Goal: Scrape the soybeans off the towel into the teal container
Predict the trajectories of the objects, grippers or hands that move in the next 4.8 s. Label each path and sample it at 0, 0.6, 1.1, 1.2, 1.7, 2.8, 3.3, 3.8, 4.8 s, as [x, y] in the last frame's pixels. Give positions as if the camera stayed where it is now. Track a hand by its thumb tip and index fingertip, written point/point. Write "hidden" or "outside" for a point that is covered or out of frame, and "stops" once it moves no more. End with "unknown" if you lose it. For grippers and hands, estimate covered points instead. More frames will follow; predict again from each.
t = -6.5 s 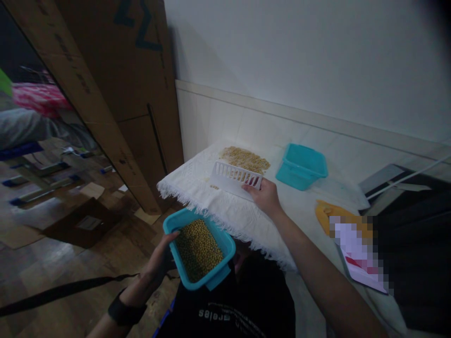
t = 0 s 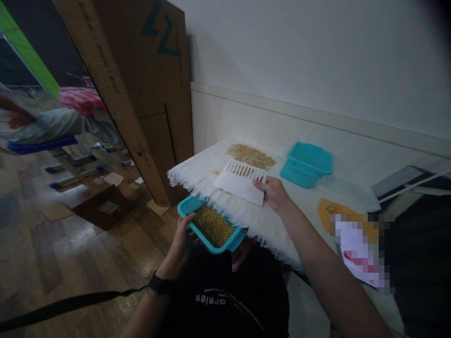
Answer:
white slotted plastic scraper: [241, 181] [239, 183] [236, 185] [242, 174] [236, 165] [231, 170] [229, 172] [227, 173] [233, 172]
right hand: [249, 182]/[252, 181] [248, 184]/[247, 182] [247, 184]/[247, 182] [253, 177]/[255, 175] [243, 165]/[246, 164] [240, 170]/[242, 171] [237, 172]/[240, 173] [235, 173]/[238, 174] [241, 173]/[243, 172]

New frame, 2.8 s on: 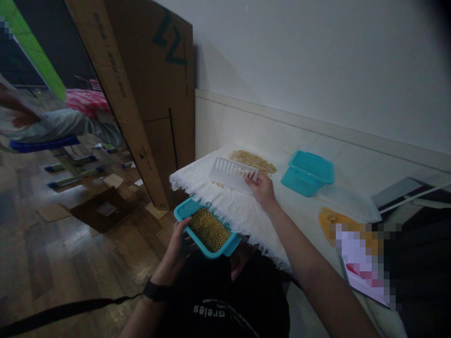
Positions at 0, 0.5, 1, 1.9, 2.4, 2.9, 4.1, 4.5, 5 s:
white slotted plastic scraper: [233, 176] [231, 178] [229, 179] [236, 178] [227, 184] [256, 187] [238, 176] [251, 176] [268, 178]
right hand: [242, 176]/[244, 178] [239, 178]/[242, 179] [237, 179]/[240, 180] [244, 179]/[245, 178] [237, 185]/[239, 183] [264, 189]/[265, 191] [245, 181]/[247, 182] [258, 181]/[260, 180] [275, 180]/[278, 180]

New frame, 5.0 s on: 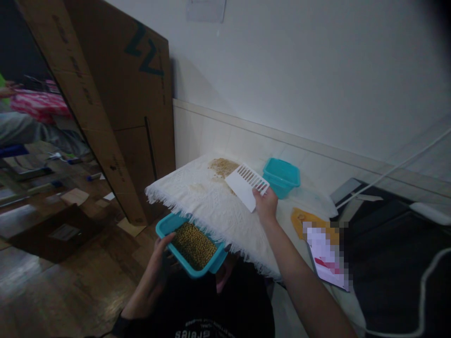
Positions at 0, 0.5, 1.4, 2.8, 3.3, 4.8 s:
teal container of soybeans: [191, 245] [193, 246] [194, 246] [199, 250] [200, 251] hidden
white slotted plastic scraper: [247, 186] [250, 186] [249, 185] [257, 193] [260, 206] [246, 211]
left hand: [175, 233]/[173, 234] [178, 233]/[175, 234] [179, 233]/[178, 236] [185, 235]/[182, 237] [187, 235]/[185, 236] unknown
right hand: [253, 187]/[255, 187] [258, 187]/[260, 187] [255, 185]/[257, 186] [265, 196]/[266, 196] [268, 211]/[270, 215] [256, 219]/[255, 222]

